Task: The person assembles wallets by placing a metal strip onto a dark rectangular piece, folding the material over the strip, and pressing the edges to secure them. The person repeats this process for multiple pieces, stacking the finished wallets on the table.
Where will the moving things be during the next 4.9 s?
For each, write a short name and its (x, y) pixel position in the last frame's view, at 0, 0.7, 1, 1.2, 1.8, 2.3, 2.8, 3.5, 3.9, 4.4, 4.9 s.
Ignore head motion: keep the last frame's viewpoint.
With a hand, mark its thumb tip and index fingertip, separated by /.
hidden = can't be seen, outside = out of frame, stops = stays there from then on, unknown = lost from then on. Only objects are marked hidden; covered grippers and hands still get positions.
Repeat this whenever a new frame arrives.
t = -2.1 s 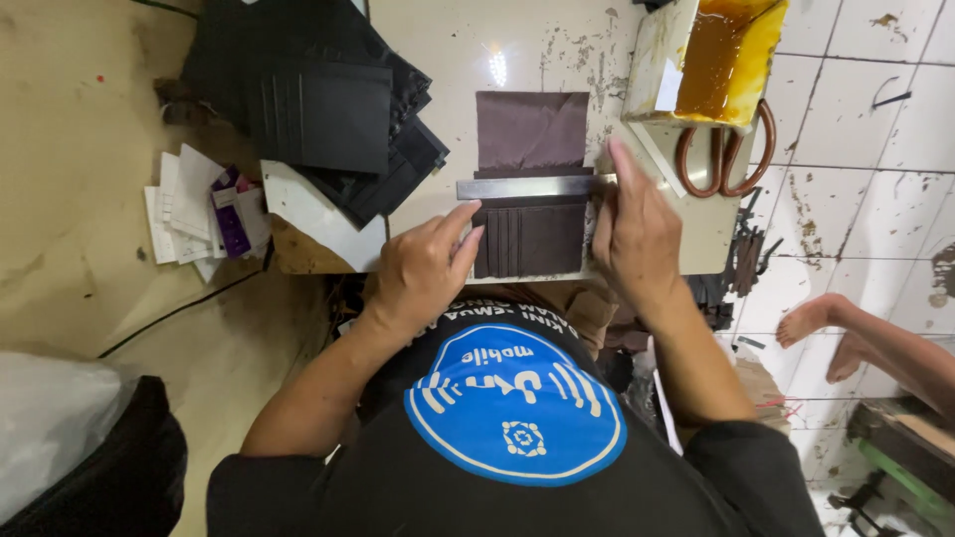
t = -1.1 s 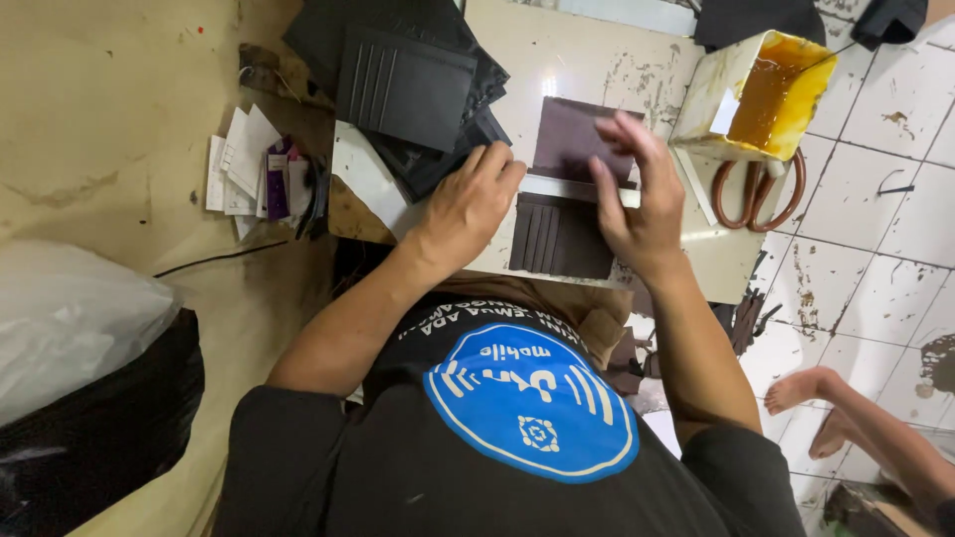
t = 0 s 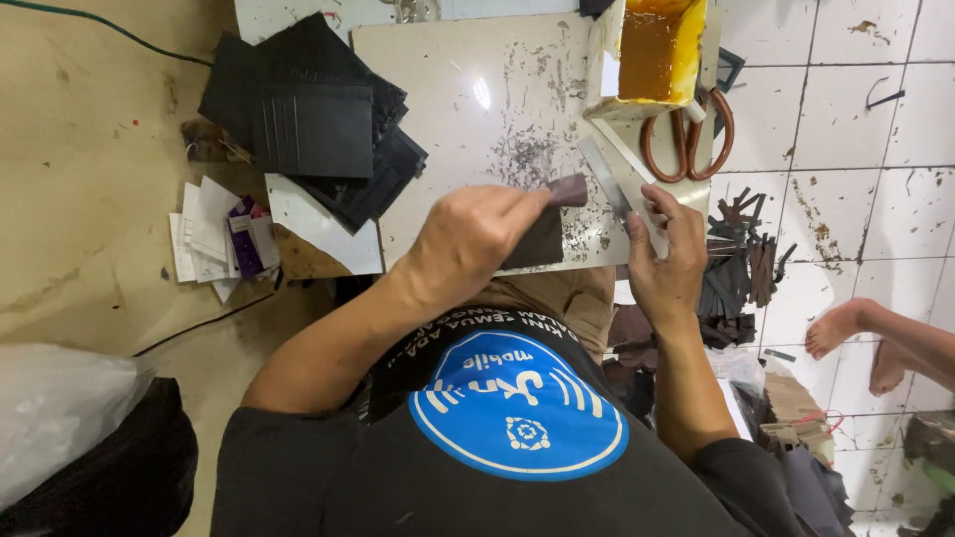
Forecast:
dark brown wallet panel with card slots and lining: (537, 221) (499, 216) (483, 225) (492, 219) (518, 210) (514, 222) (510, 231) (508, 226) (513, 227) (524, 228) (530, 237)
left hand: (539, 200)/(545, 195) (487, 287)/(488, 251) (481, 265)/(463, 225) (480, 268)/(459, 226) (515, 208)/(532, 180) (481, 204)/(503, 173) (447, 186)/(438, 141) (475, 194)/(444, 130) (470, 191)/(446, 136) (532, 247)/(539, 214) (533, 236)/(543, 207)
right hand: (634, 213)/(648, 185) (542, 203)/(563, 140) (443, 216)/(448, 91) (449, 187)/(443, 55) (541, 196)/(546, 142) (574, 204)/(575, 156) (445, 213)/(445, 118) (661, 176)/(579, 49) (667, 227)/(580, 83) (558, 183)/(526, 93) (647, 227)/(572, 89)

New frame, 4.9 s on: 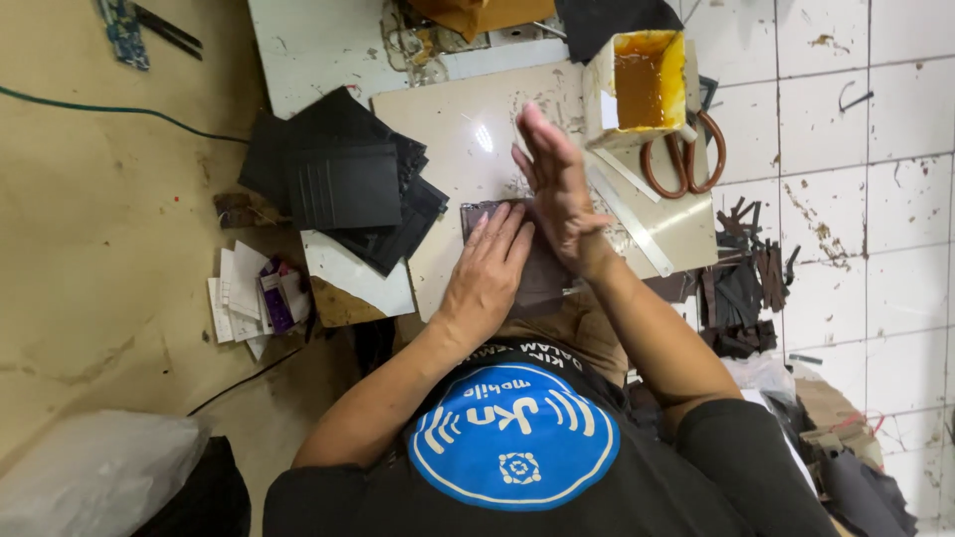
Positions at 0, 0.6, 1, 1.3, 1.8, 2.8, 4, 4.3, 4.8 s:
dark brown wallet panel with card slots and lining: (521, 254) (492, 259) (502, 242) (554, 264) (703, 331) hidden hidden hidden hidden
left hand: (526, 252)/(532, 223) (444, 249)/(433, 215) (458, 231)/(405, 180) (500, 248)/(459, 178) (681, 327)/(703, 265) (704, 296)/(726, 273) (499, 233)/(508, 212) (489, 233)/(496, 211) (267, 196)/(203, 204)
right hand: (625, 234)/(542, 113) (552, 237)/(475, 153) (594, 233)/(545, 168) (592, 282)/(634, 233) (703, 348)/(737, 319) (600, 354)/(608, 352) (546, 250)/(552, 199) (517, 219)/(516, 166) (497, 227)/(489, 174)

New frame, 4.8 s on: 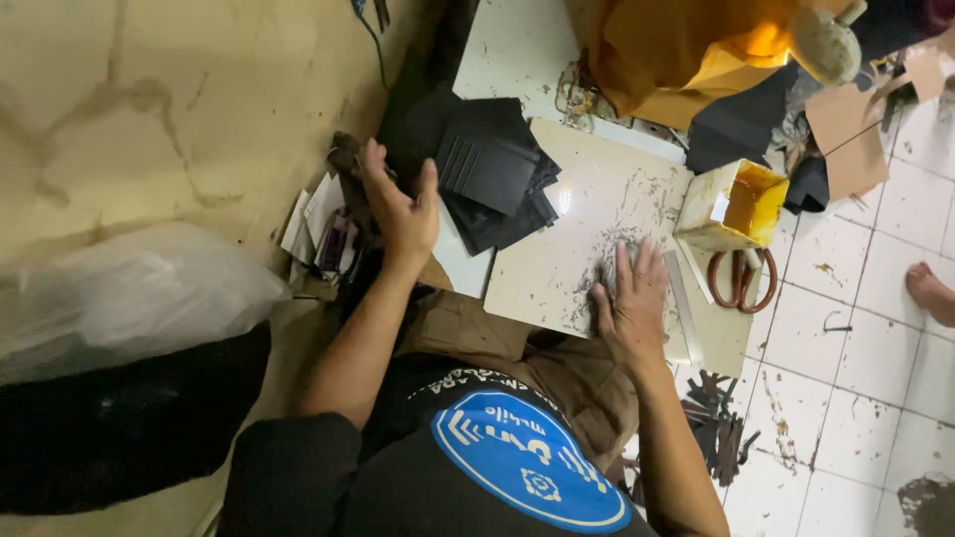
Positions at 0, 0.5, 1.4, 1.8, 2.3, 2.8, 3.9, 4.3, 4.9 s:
stack of black wallet panels: (482, 172) (464, 159) (494, 141) stops
left hand: (431, 166)/(374, 144) (423, 107)/(413, 99) (464, 139)/(438, 95) (634, 319)/(651, 292) (675, 384)/(671, 373) (641, 318)/(615, 331) (664, 310)/(667, 308) (693, 324)/(720, 321) (699, 350)/(710, 345)
right hand: (594, 286)/(616, 241) (468, 238)/(500, 168) (558, 266)/(592, 222) (607, 315)/(643, 278) (698, 380)/(716, 340) (725, 415)/(727, 379) (580, 398)/(569, 395) (576, 398)/(562, 397) (548, 429)/(541, 429)

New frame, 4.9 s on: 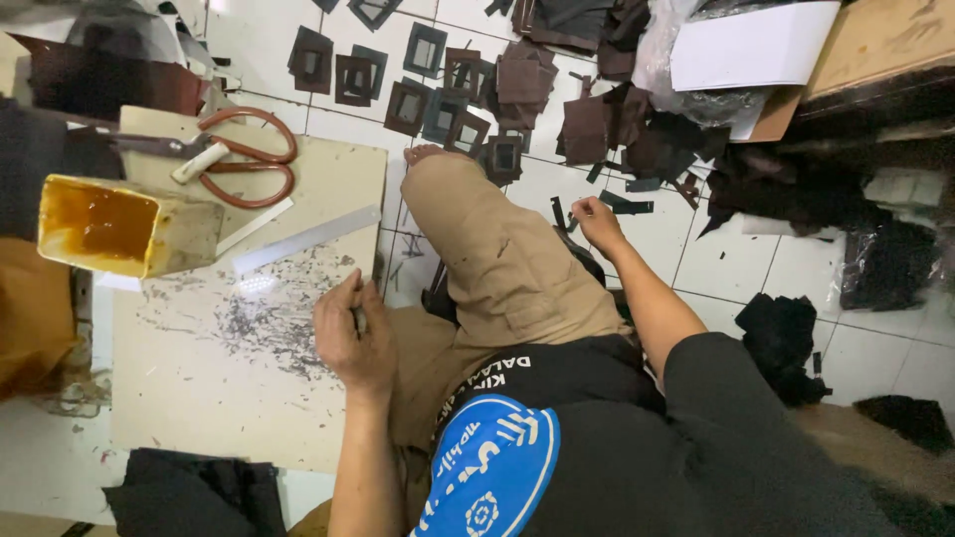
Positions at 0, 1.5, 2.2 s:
brown leather wallet panel: (586, 130) (573, 130) (558, 146)
left hand: (369, 285)/(358, 273) (583, 141)/(586, 123) (583, 158)/(587, 141)
right hand: (571, 207)/(574, 207) (560, 178)/(581, 169) (550, 192)/(556, 194)

